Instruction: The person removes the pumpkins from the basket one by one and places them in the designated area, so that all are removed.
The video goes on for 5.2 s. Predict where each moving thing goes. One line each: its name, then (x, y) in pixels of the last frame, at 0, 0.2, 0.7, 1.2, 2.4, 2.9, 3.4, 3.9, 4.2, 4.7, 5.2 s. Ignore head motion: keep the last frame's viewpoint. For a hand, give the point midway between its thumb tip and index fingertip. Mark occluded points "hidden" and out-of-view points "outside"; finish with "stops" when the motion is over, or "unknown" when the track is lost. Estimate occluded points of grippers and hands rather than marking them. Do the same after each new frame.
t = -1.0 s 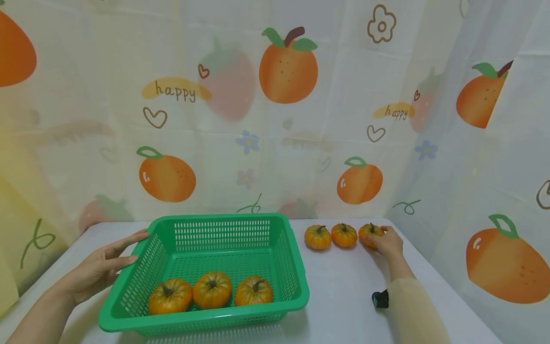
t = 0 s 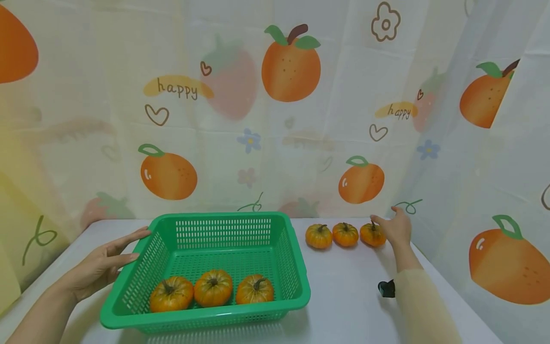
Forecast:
right hand: (376, 209) (374, 203) (354, 184) (324, 168) (250, 181) (237, 219) (236, 251) (238, 270) (240, 277) (243, 285) (247, 288)

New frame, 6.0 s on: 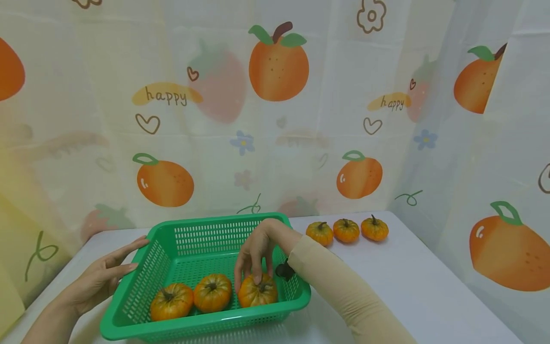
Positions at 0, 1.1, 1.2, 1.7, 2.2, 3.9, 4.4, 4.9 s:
small orange pumpkin: (258, 291) (248, 271) (247, 268) (253, 253) (266, 244) (320, 244) (327, 259) (332, 266)
right hand: (242, 286) (235, 258) (235, 255) (242, 241) (256, 231) (309, 235) (317, 247) (323, 254)

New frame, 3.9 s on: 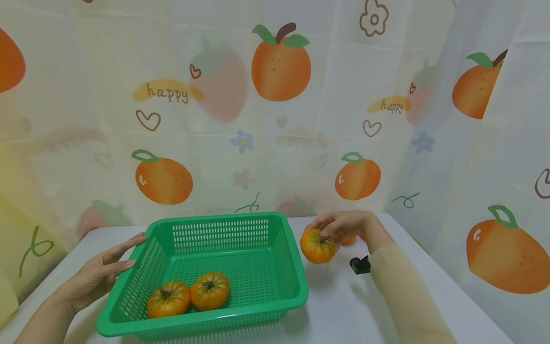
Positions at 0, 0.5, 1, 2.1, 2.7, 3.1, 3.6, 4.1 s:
small orange pumpkin: (319, 245) (326, 259) (331, 267) stops
right hand: (308, 235) (316, 247) (321, 255) (324, 256) (326, 251) (327, 242) (315, 229) (293, 223)

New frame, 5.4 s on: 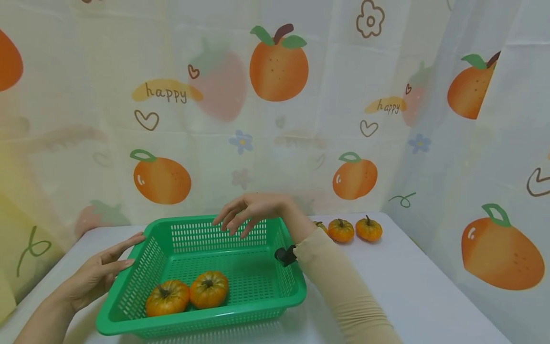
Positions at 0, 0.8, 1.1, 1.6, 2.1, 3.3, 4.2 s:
small orange pumpkin: (209, 290) (209, 290) (209, 290) (209, 290) (209, 291) (215, 291) (216, 262)
right hand: (217, 226) (201, 245) (198, 261) (203, 276) (204, 282) (207, 279) (208, 250)

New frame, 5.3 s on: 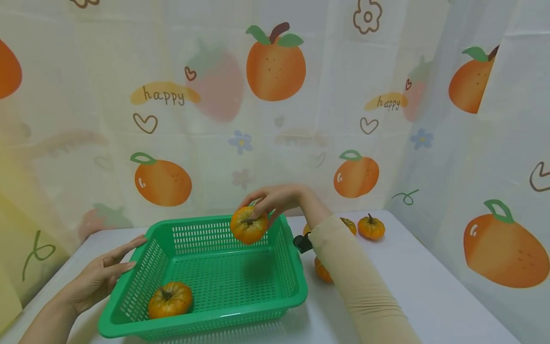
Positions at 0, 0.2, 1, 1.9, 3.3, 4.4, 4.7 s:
small orange pumpkin: (249, 225) (257, 222) (291, 219) (324, 231) (358, 257) (358, 261) (354, 261)
right hand: (240, 215) (248, 213) (286, 208) (320, 221) (351, 245) stops

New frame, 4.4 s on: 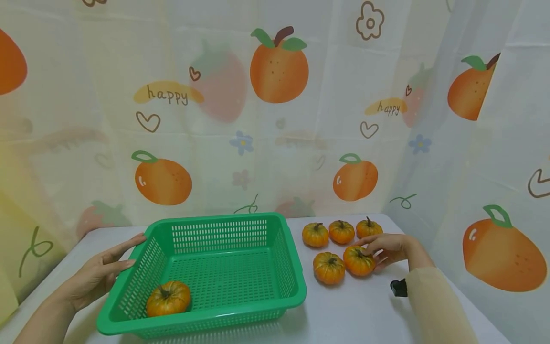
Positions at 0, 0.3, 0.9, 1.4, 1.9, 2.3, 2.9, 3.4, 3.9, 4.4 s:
right hand: (352, 250) (353, 248) (352, 231) (329, 218) (300, 206) (276, 201) (231, 207) (199, 225) (175, 248) (163, 267)

